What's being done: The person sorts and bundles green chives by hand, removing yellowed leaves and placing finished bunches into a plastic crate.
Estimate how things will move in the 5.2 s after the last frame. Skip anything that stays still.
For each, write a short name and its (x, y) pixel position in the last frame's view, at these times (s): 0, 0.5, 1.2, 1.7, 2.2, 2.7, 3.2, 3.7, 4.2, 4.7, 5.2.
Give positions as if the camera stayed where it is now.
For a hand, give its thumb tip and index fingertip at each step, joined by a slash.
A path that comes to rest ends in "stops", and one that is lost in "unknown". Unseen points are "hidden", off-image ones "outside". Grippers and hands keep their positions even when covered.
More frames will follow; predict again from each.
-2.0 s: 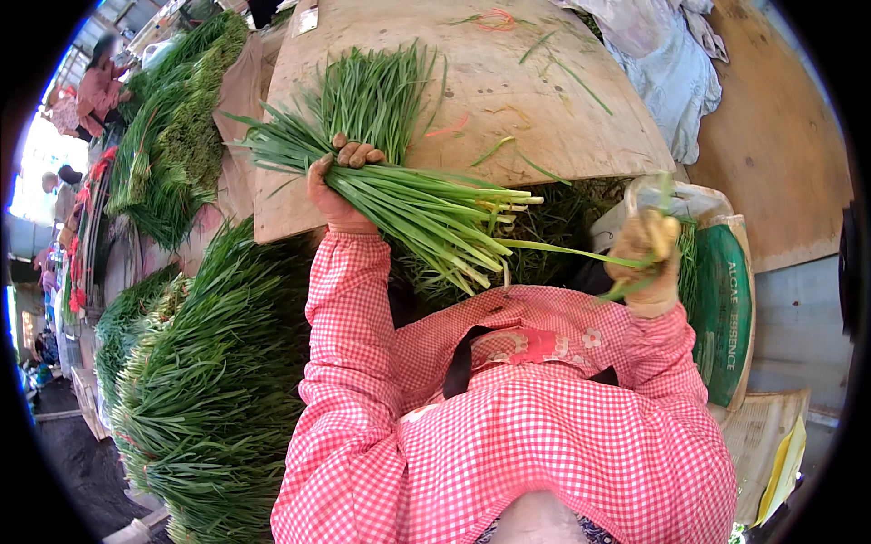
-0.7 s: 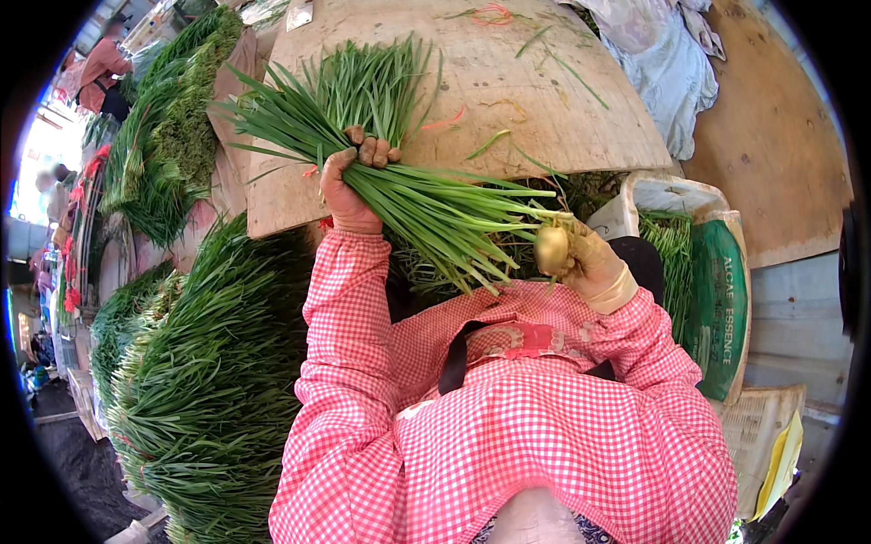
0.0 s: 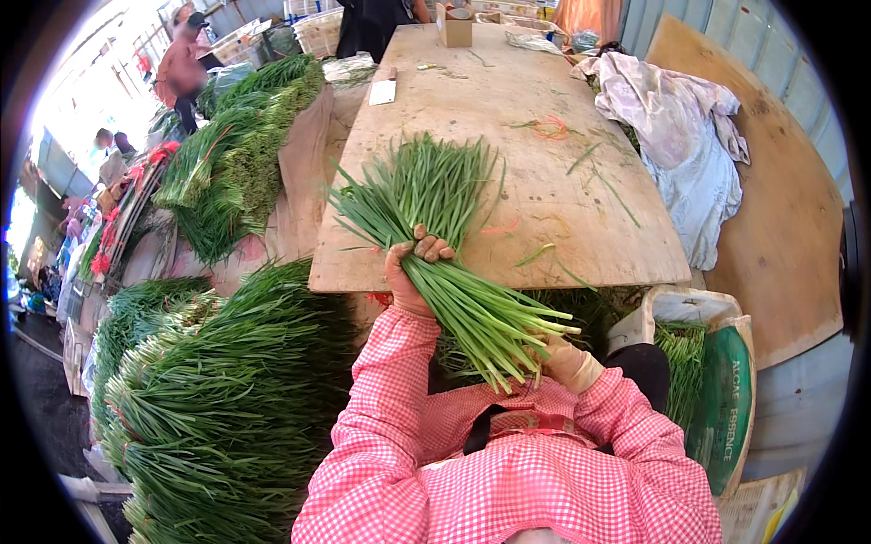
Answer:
bunch of green chives: (442, 279) (434, 278) (440, 298) (428, 312) (418, 314) (428, 321) (429, 320) (433, 322) (413, 310) (418, 316) (401, 310)
left hand: (408, 245)/(417, 235) (391, 242)/(401, 232) (399, 268)/(409, 267) (379, 285)/(391, 282) (375, 290)/(388, 291) (389, 292)/(404, 290) (392, 293)/(405, 293) (395, 295)/(412, 288) (370, 294)/(390, 283) (375, 303)/(393, 291) (358, 301)/(376, 285)
right hand: (522, 345)/(510, 328) (573, 346)/(556, 356) (546, 299)/(536, 302) (568, 329)/(547, 333) (581, 312)/(566, 317) (526, 310)/(521, 310) (541, 282)/(534, 289) (504, 310)/(503, 302) (588, 291)/(585, 299) (539, 326)/(531, 337) (617, 286)/(624, 274)

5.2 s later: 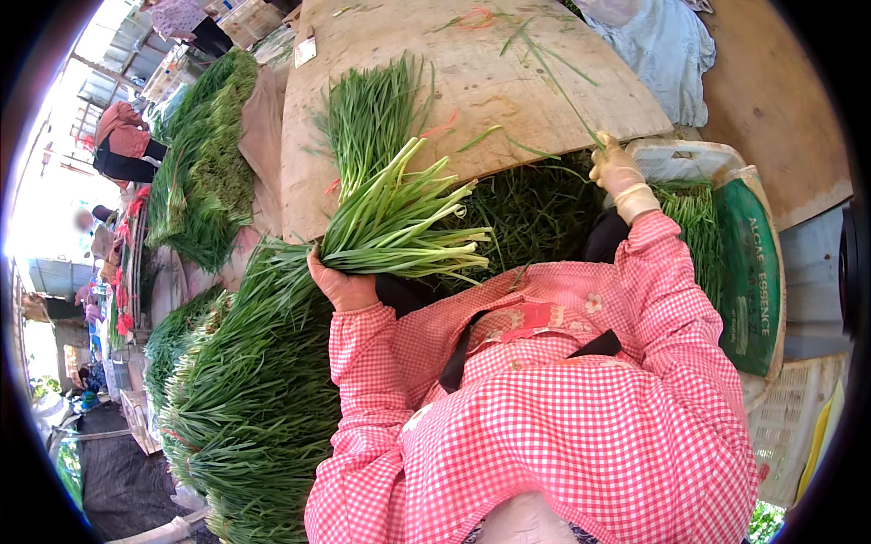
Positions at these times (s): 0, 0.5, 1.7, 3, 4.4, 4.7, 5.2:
bunch of green chives: (361, 238) (369, 240) (374, 223) (373, 240) (355, 245) (359, 241) (366, 246)
left hand: (318, 244)/(329, 224) (325, 239)/(337, 225) (332, 222)/(346, 204) (321, 245)/(333, 235) (303, 259)/(312, 249) (309, 260)/(317, 240) (313, 263)/(322, 240)
right hand: (584, 149)/(591, 136) (517, 170)/(509, 177) (484, 157)/(485, 143) (564, 140)/(546, 135) (478, 230)/(465, 196) (488, 199)/(479, 203) (473, 219)/(468, 212)

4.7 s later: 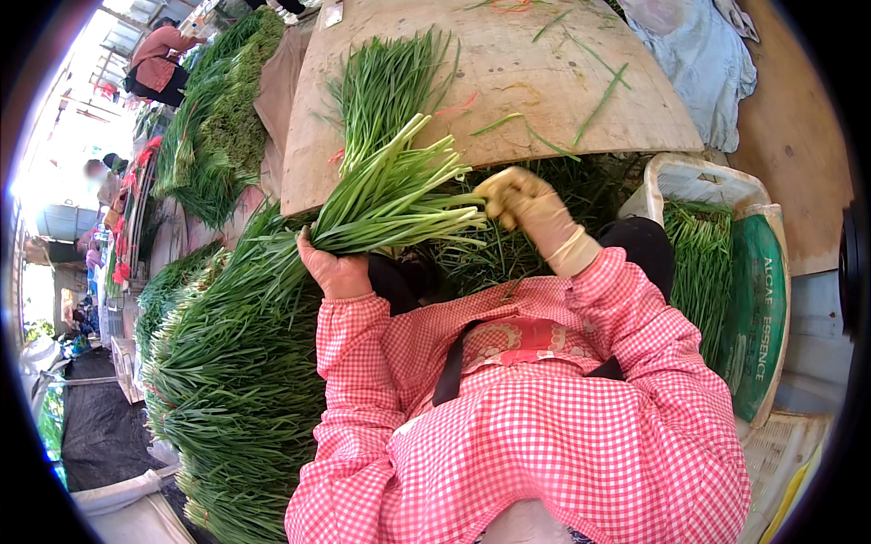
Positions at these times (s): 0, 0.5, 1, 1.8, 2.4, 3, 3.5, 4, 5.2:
bunch of green chives: (357, 215) (364, 221) (355, 209) (337, 242) (344, 243) (349, 244) (353, 253) (359, 242) (492, 133)
left hand: (302, 229)/(313, 209) (306, 232)/(319, 209) (299, 231)/(314, 211) (264, 226)/(274, 217) (274, 218)/(285, 204) (289, 214)/(302, 201) (284, 221)/(298, 207) (303, 208)/(319, 193) (444, 139)/(427, 135)
right hand: (496, 190)/(486, 193) (478, 209)/(473, 201) (468, 241)/(464, 201) (558, 174)/(554, 161) (506, 205)/(507, 203) (460, 264)/(456, 263) (528, 239)/(526, 237) (480, 273)/(486, 276) (517, 207)/(520, 215)

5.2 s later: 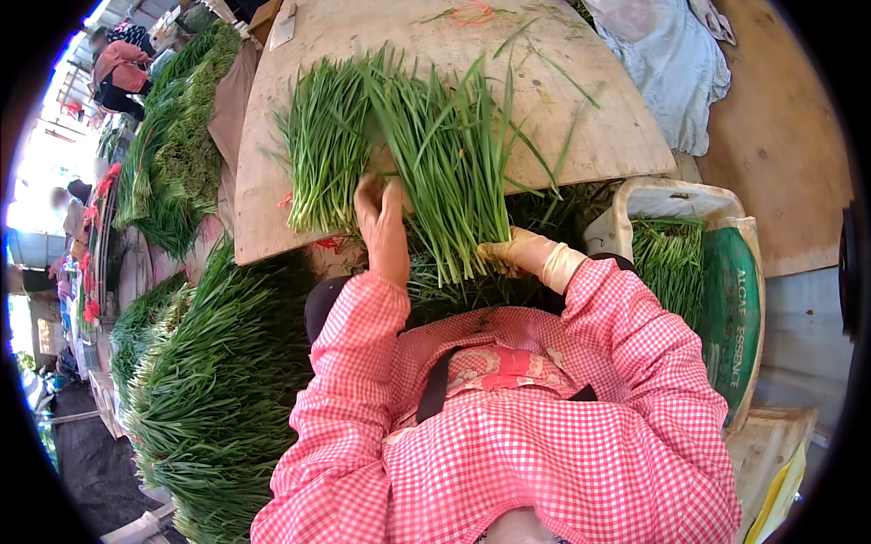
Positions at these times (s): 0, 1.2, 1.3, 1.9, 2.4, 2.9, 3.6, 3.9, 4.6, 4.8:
bunch of green chives: (446, 170) (459, 152) (469, 146) (465, 137) (477, 67) (454, 148) stops
left hand: (394, 184)/(376, 176) (460, 212)/(473, 213) (479, 216)/(479, 206) (482, 218)/(477, 207) (478, 213)/(474, 225) (473, 210)/(491, 227) (474, 212)/(494, 219) (473, 215)/(500, 221) (472, 216)/(495, 220) (472, 217)/(493, 219)
right hand: (476, 247)/(479, 253) (482, 225)/(481, 238) (480, 218)/(479, 230) (498, 217)/(498, 225) (547, 115)/(521, 115) (481, 216)/(480, 239) (484, 210)/(480, 245) (489, 212)/(474, 251) (486, 237)/(493, 280) (502, 231)/(512, 261)

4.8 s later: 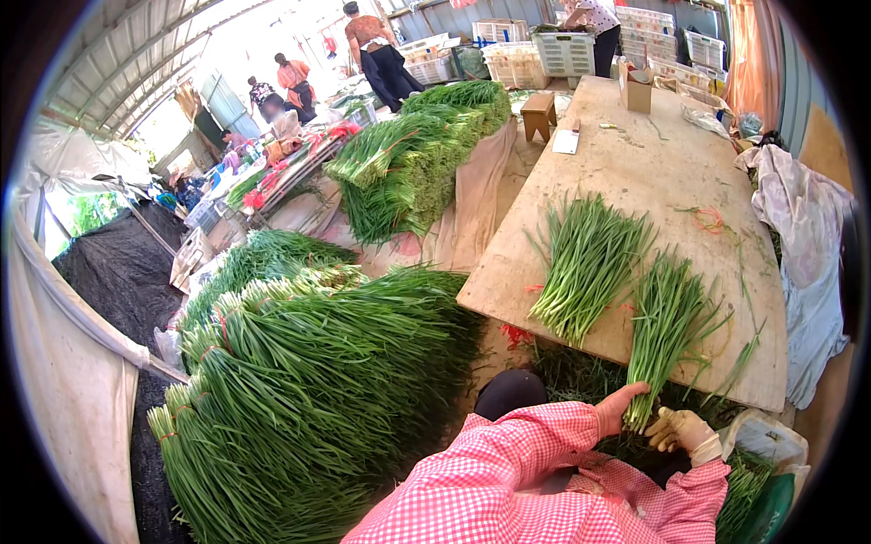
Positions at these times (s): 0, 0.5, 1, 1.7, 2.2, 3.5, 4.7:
right hand: (665, 407)/(652, 432) (663, 389)/(653, 392) (663, 388)/(649, 393) (659, 398)/(665, 383) (657, 406)/(662, 392) (594, 476)/(588, 480) (661, 383)/(654, 370)

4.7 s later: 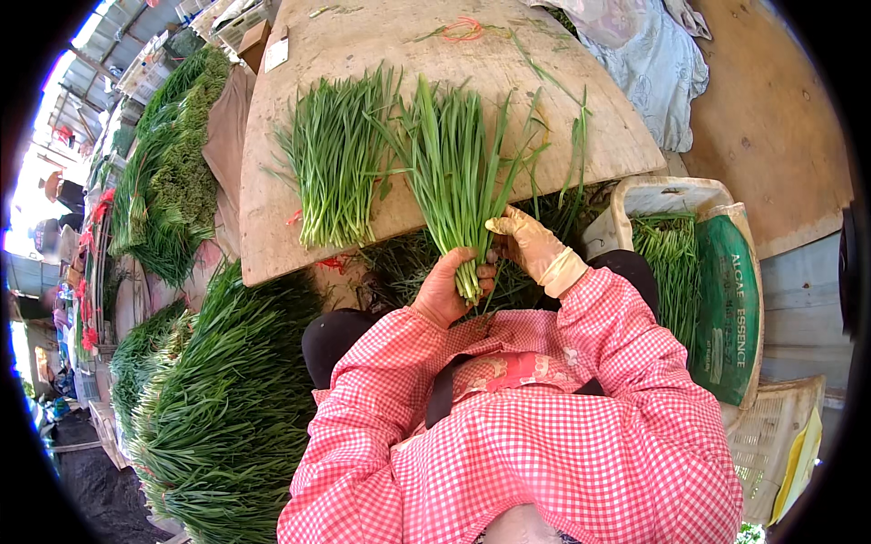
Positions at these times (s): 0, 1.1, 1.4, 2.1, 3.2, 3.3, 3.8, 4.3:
bunch of green chives: (456, 184) (459, 183) (457, 176) (437, 173) (466, 166) (485, 158) (463, 177) (449, 172)
left hand: (470, 250)/(485, 243) (467, 240)/(479, 245) (459, 238)/(479, 245) (471, 239)/(473, 240) (497, 260)/(494, 245) (502, 263)/(499, 248) (476, 250)/(482, 237) (472, 250)/(471, 236)
right hand: (489, 218)/(473, 208) (497, 206)/(497, 217) (478, 258)/(487, 264) (490, 239)/(495, 263) (487, 219)/(478, 212) (492, 222)/(486, 203) (500, 208)/(492, 201) (503, 207)/(505, 251)

